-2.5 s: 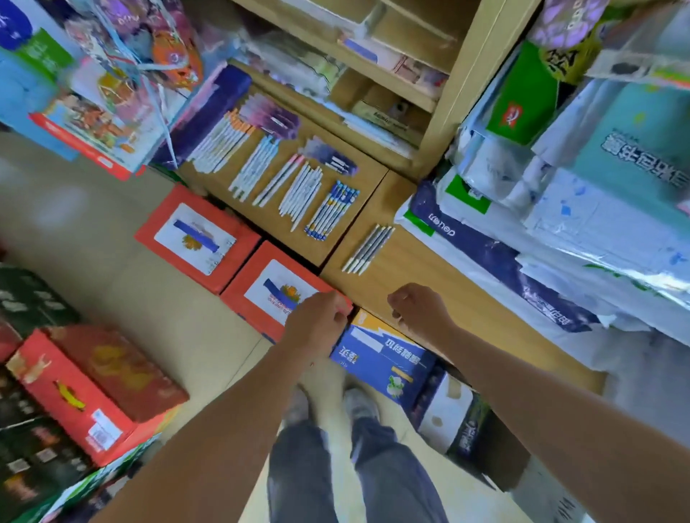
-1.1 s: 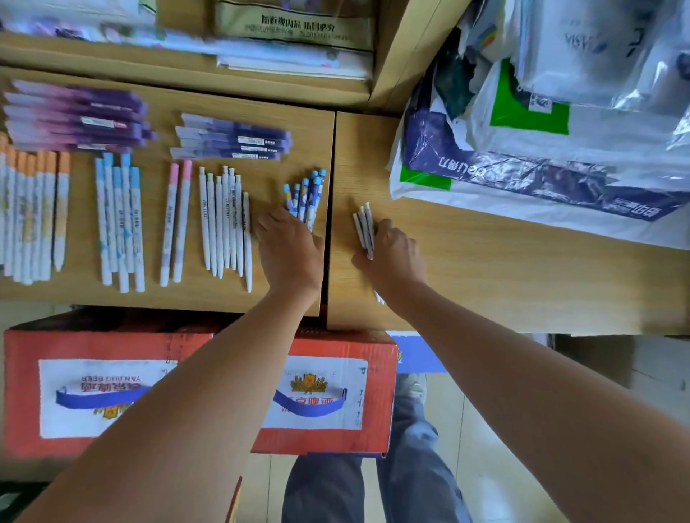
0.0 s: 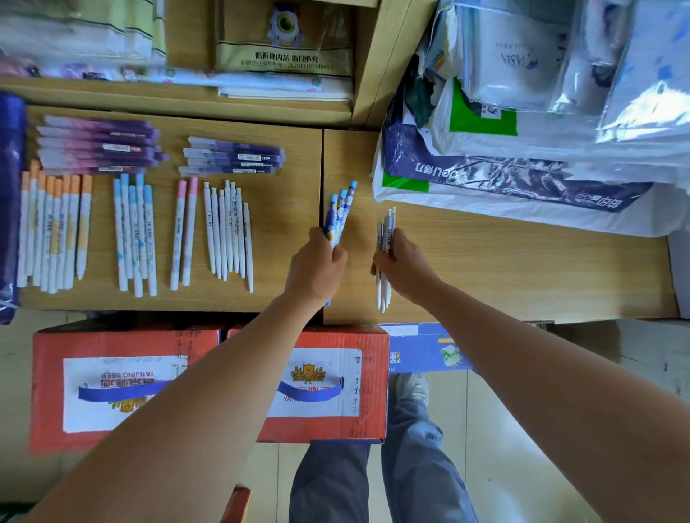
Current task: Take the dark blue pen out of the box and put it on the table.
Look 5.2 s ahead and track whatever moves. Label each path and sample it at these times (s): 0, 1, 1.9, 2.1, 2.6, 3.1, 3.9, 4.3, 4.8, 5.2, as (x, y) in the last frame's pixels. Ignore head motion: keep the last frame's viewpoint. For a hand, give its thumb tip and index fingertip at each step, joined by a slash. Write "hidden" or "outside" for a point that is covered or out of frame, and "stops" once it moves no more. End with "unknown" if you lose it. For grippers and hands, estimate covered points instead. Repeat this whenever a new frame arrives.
bunch of white pens with dark markings: (385, 257) outside outside outside outside outside outside outside outside outside
bunch of dark blue patterned pens: (335, 229) outside outside outside outside outside outside outside outside outside
left hand: (340, 246)/(330, 247) outside outside outside outside outside outside outside outside outside
right hand: (379, 253)/(383, 250) outside outside outside outside outside outside outside outside outside

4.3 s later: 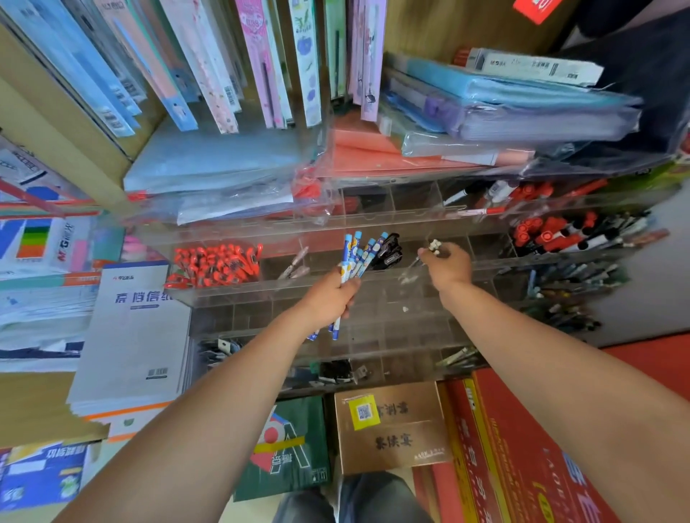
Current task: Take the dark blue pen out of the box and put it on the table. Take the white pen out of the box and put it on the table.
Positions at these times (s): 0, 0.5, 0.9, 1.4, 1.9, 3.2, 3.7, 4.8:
bunch of dark blue patterned pens: (351, 272) (360, 278) (378, 292) (444, 267) (480, 247) (453, 265) (474, 254) (461, 248)
left hand: (359, 276)/(358, 285) (371, 282)/(370, 297) (381, 290)/(387, 306) (390, 269)/(392, 282) (398, 264)/(400, 275) (436, 283)/(438, 291) (427, 273)/(429, 264) (403, 285)/(412, 271)
right hand: (421, 248)/(429, 251) (403, 248)/(404, 263) (384, 280)/(382, 288) (456, 245)/(452, 261) (493, 227)/(489, 244) (450, 259)/(454, 263) (483, 241)/(488, 245) (472, 245)/(484, 234)

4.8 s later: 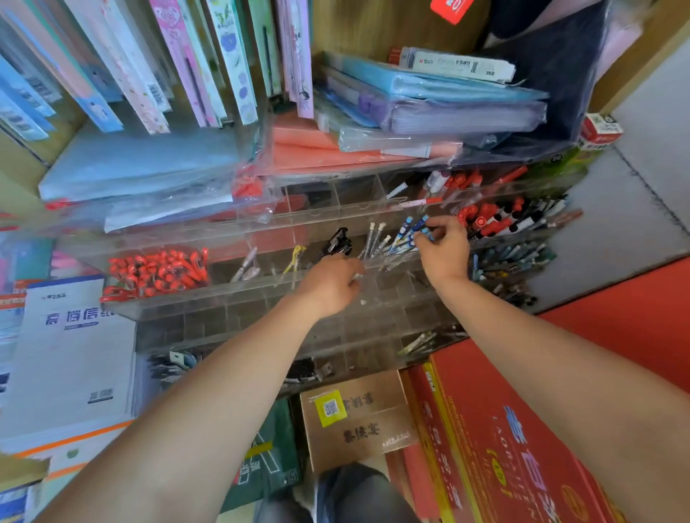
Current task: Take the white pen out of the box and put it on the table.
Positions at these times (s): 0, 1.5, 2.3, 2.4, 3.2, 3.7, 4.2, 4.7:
left hand: (354, 278)/(363, 263) outside outside outside outside outside outside outside
right hand: (415, 234)/(425, 223) outside outside outside outside outside outside outside

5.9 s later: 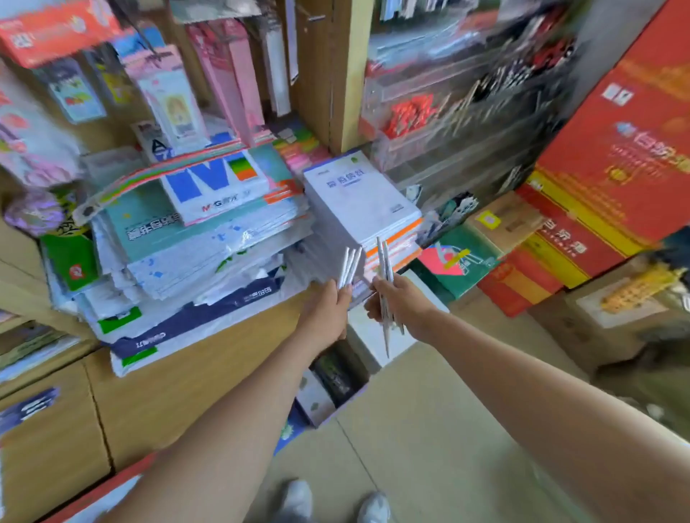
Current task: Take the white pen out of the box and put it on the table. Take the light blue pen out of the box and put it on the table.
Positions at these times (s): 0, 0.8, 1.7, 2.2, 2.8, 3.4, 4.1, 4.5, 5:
bunch of white pens: (385, 289) (479, 171) (443, 137) (417, 159) (404, 173) stops
small bunch of white pens: (348, 272) (436, 163) (404, 167) (390, 175) (394, 174) (421, 163) (410, 170) stops
left hand: (349, 283)/(346, 300) (441, 167)/(436, 183) (413, 169)/(413, 182) (396, 178)/(399, 188) (400, 177)/(402, 186) (424, 168)/(421, 177) (408, 190)/(394, 179) (401, 181)/(400, 180) (373, 240)/(369, 245)
right hand: (374, 278)/(374, 293) (466, 155)/(470, 174) (436, 130)/(441, 144) (407, 157)/(409, 168) (410, 170)/(415, 163) (417, 154)/(423, 156) (409, 160)/(411, 154) (419, 161)/(418, 159) (376, 230)/(382, 237)

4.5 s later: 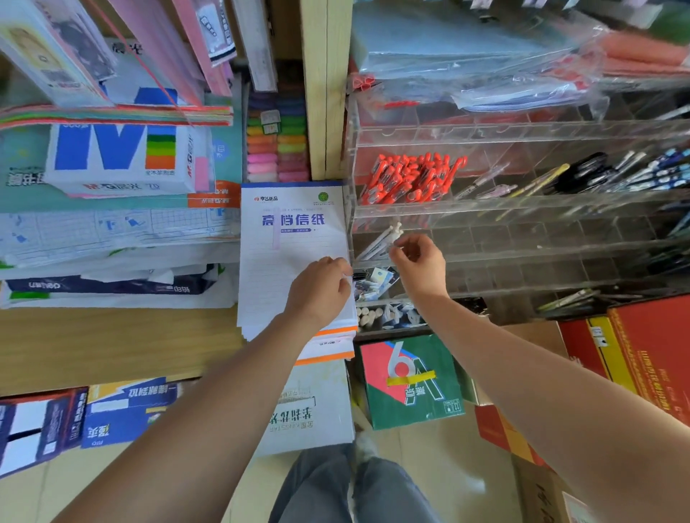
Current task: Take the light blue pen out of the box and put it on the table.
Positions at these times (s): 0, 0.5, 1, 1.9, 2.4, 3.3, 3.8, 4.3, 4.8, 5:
left hand: (342, 273)/(350, 266) (206, 363)/(206, 361) outside outside outside outside outside outside outside outside
right hand: (394, 250)/(395, 247) (236, 341)/(240, 354) outside outside outside outside outside outside outside outside

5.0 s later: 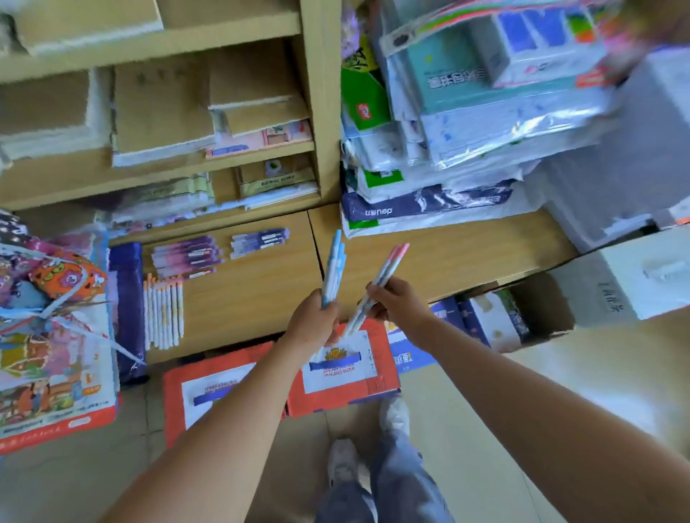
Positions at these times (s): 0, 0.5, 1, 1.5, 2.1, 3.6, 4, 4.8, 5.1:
bunch of light blue capped pens: (332, 280) (580, 262) outside outside outside outside outside outside outside
pair of pink capped pens: (376, 289) (615, 291) outside outside outside outside stops
left hand: (335, 300)/(336, 307) (567, 293)/(571, 299) outside outside outside outside outside outside outside
right hand: (371, 290)/(371, 297) (633, 292)/(635, 297) outside outside outside outside outside outside outside

